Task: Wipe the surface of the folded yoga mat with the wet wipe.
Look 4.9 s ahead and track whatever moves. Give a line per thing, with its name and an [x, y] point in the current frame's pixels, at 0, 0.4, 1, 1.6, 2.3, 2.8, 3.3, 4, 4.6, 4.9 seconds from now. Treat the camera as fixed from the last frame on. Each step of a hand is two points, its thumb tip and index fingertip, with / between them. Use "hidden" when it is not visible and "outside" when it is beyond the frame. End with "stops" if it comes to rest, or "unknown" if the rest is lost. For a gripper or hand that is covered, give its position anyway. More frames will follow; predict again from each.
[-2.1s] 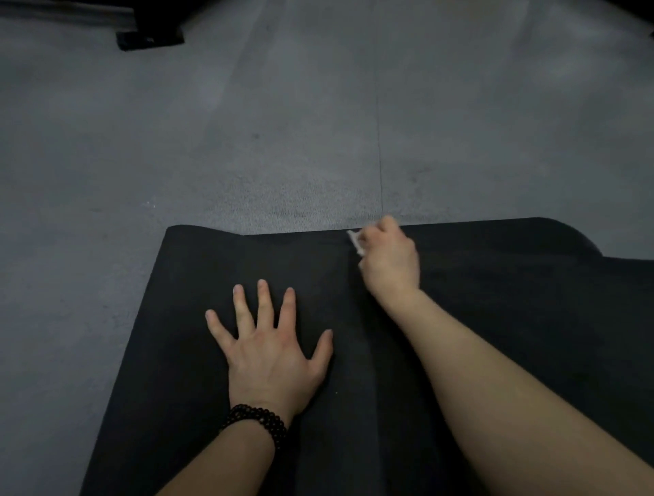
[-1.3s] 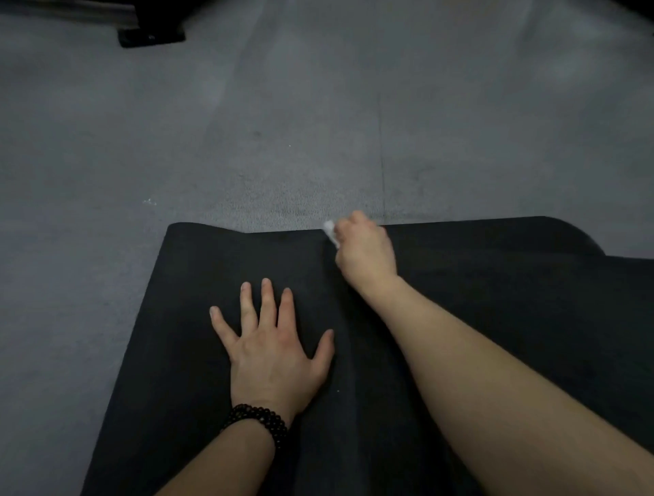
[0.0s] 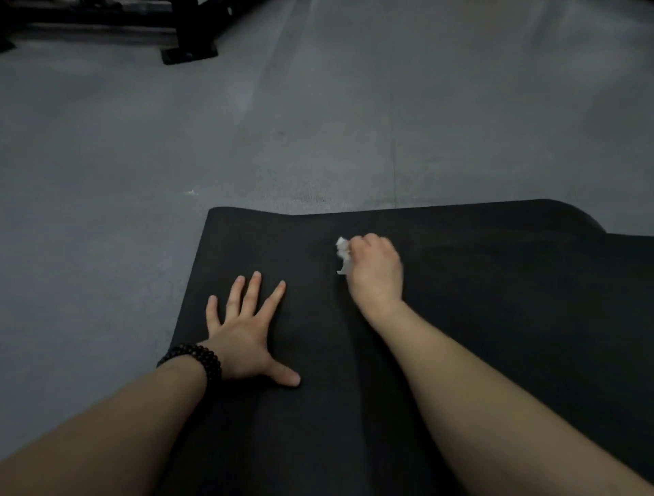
white wet wipe: [343, 256] [347, 260] [322, 302] [320, 330] [304, 389] [307, 403] [373, 350] [394, 381] [373, 448] outside
left hand: [304, 385]/[279, 279] [298, 391]/[280, 280] [297, 380]/[277, 278] [298, 365]/[272, 315] [328, 423]/[274, 331] [299, 454]/[278, 343] outside/[279, 398] outside/[275, 411] outside/[279, 461] outside/[277, 480]
right hand: [361, 259]/[358, 253] [359, 256]/[362, 249] [331, 319]/[325, 308] [338, 342]/[335, 333] [308, 426]/[303, 398] [309, 444]/[302, 423] [396, 367]/[395, 362] [406, 392]/[408, 376] [385, 466]/[384, 448] outside

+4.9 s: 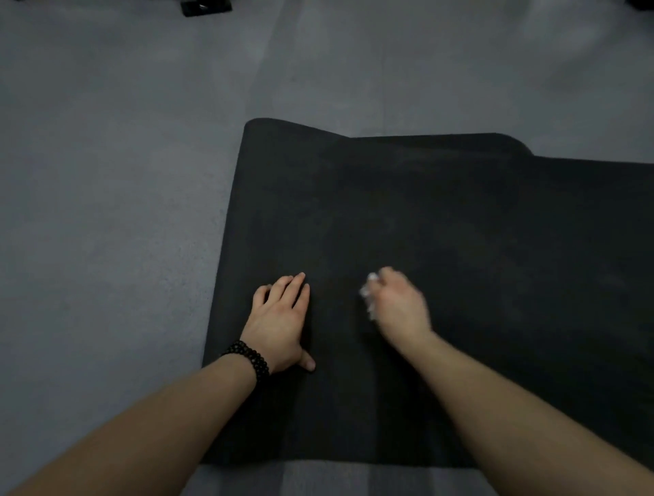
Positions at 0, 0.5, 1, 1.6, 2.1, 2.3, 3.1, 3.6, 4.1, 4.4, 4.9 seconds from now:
white wet wipe: [368, 294] [384, 298] [335, 332] [402, 304] [382, 339] [318, 380] [362, 389] [324, 415] [336, 359] [287, 400] [312, 367]
left hand: [316, 361]/[307, 277] [320, 357]/[307, 284] [305, 369]/[309, 324] [325, 401]/[314, 312] [322, 402]/[310, 339] [318, 420]/[308, 337] [312, 446]/[310, 337] [286, 434]/[300, 354] [265, 428]/[281, 342] [265, 430]/[276, 329] [265, 430]/[277, 329]
right hand: [377, 295]/[373, 289] [390, 303]/[390, 290] [324, 368]/[318, 356] [416, 324]/[410, 317] [390, 360]/[390, 352] [320, 419]/[317, 401] [340, 422]/[351, 418] [345, 444]/[339, 435] [347, 365]/[344, 364] [302, 417]/[297, 415] [324, 382]/[321, 378]

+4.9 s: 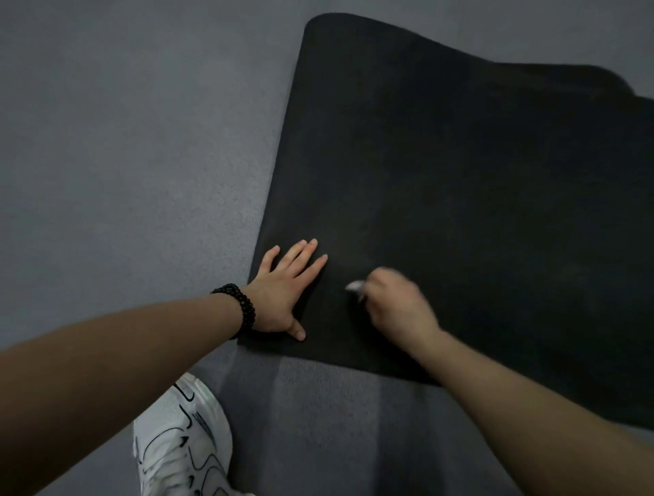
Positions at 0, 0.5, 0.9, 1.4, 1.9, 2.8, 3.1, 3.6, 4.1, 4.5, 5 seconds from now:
white wet wipe: [357, 288] [366, 265] [368, 245] [353, 233] [365, 217] [369, 195] [376, 185] [376, 179] [340, 184] [362, 155] [322, 162]
left hand: [307, 337]/[324, 250] [309, 336]/[325, 249] [324, 292]/[322, 223] [324, 265]/[325, 221] [323, 239]/[321, 202] [336, 238]/[322, 177] [336, 238]/[322, 177] [337, 237]/[323, 169] [322, 224]/[323, 166] [326, 220]/[324, 151] [325, 180]/[323, 140]
right hand: [367, 303]/[365, 299] [377, 272]/[375, 272] [376, 250]/[377, 253] [356, 253]/[355, 248] [356, 222]/[364, 222] [373, 197]/[377, 192] [385, 188]/[386, 189] [384, 187]/[384, 186] [353, 195]/[348, 190] [375, 161]/[373, 162] [324, 183]/[324, 182]

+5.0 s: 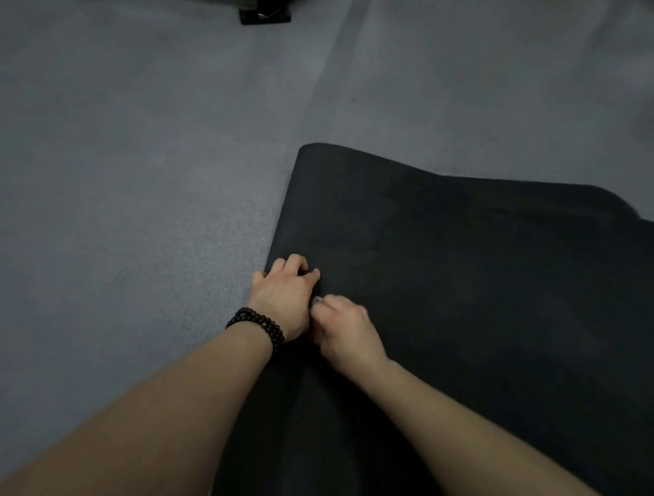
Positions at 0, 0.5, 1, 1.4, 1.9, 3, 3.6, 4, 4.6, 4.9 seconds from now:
white wet wipe: [317, 302] [358, 265] [377, 236] [381, 225] [348, 220] [355, 182] [330, 179] [323, 174] [311, 165] [318, 168]
left hand: [320, 318]/[318, 266] [324, 317]/[317, 236] [334, 306]/[324, 238] [351, 263]/[321, 218] [344, 252]/[318, 221] [325, 220]/[311, 200] [314, 207]/[300, 173] [315, 206]/[298, 162] [315, 206]/[294, 156] [315, 206]/[297, 161]
right hand: [318, 327]/[318, 327] [370, 281]/[370, 276] [386, 243]/[388, 246] [391, 220]/[392, 229] [356, 224]/[354, 224] [358, 182]/[358, 186] [335, 183]/[338, 186] [333, 172]/[334, 173] [322, 168]/[318, 170] [327, 175]/[324, 174]

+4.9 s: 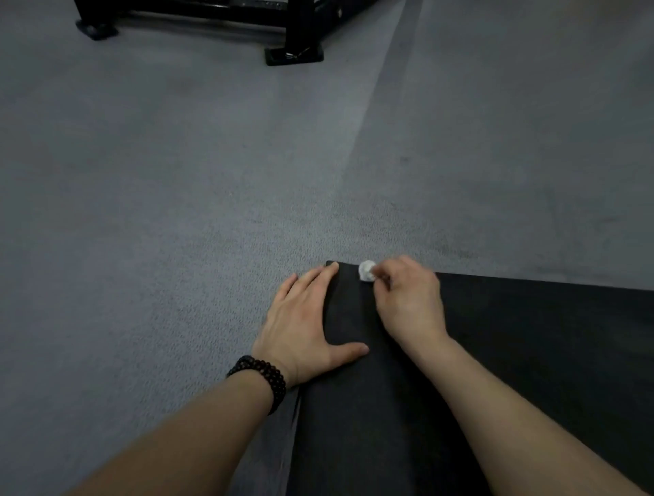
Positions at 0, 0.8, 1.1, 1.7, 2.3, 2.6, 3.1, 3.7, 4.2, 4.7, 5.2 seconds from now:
white wet wipe: [367, 271] [317, 352] [309, 362] [331, 354] [316, 380] [364, 349] [320, 413] [329, 423] [384, 407] [299, 482] [300, 494]
left hand: [367, 346]/[337, 262] [346, 400]/[315, 307] [344, 400]/[318, 307] [343, 410]/[329, 315] [345, 410]/[328, 322] [346, 445]/[321, 344] [342, 455]/[319, 346] [330, 490]/[310, 374] outside/[307, 382] outside/[307, 382] outside/[308, 384]
right hand: [379, 282]/[375, 280] [334, 359]/[332, 365] [325, 380]/[323, 386] [343, 371]/[335, 371] [329, 394]/[325, 403] [375, 364]/[369, 357] [339, 442]/[335, 439] [343, 460]/[347, 456] [398, 396]/[397, 397] outside outside

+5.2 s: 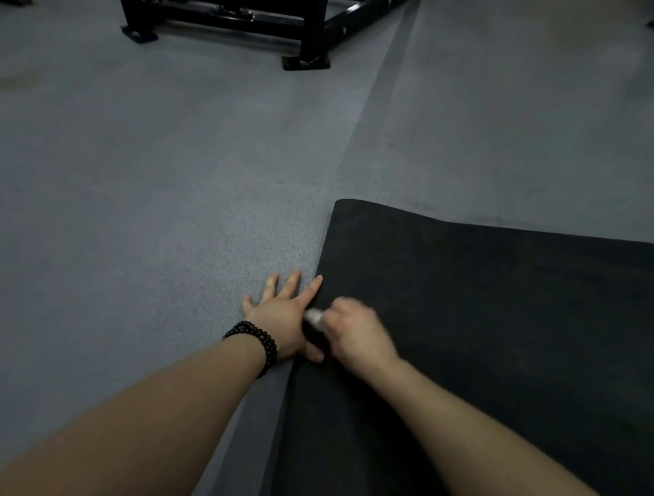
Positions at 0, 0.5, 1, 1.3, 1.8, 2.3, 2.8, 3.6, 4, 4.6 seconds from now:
white wet wipe: [316, 319] [342, 309] [303, 373] [335, 367] [335, 389] [353, 403] [287, 475] outside outside outside
left hand: [318, 353]/[320, 274] [312, 401]/[320, 307] [311, 410]/[313, 314] [315, 430]/[309, 314] [307, 481]/[307, 346] [310, 474]/[302, 352] outside/[299, 392] outside/[291, 418] outside/[291, 435] outside/[282, 478]
right hand: [324, 342]/[323, 332] [347, 322]/[343, 321] [309, 406]/[308, 411] [339, 383]/[334, 386] [341, 405]/[346, 405] [366, 409]/[364, 415] outside outside outside outside

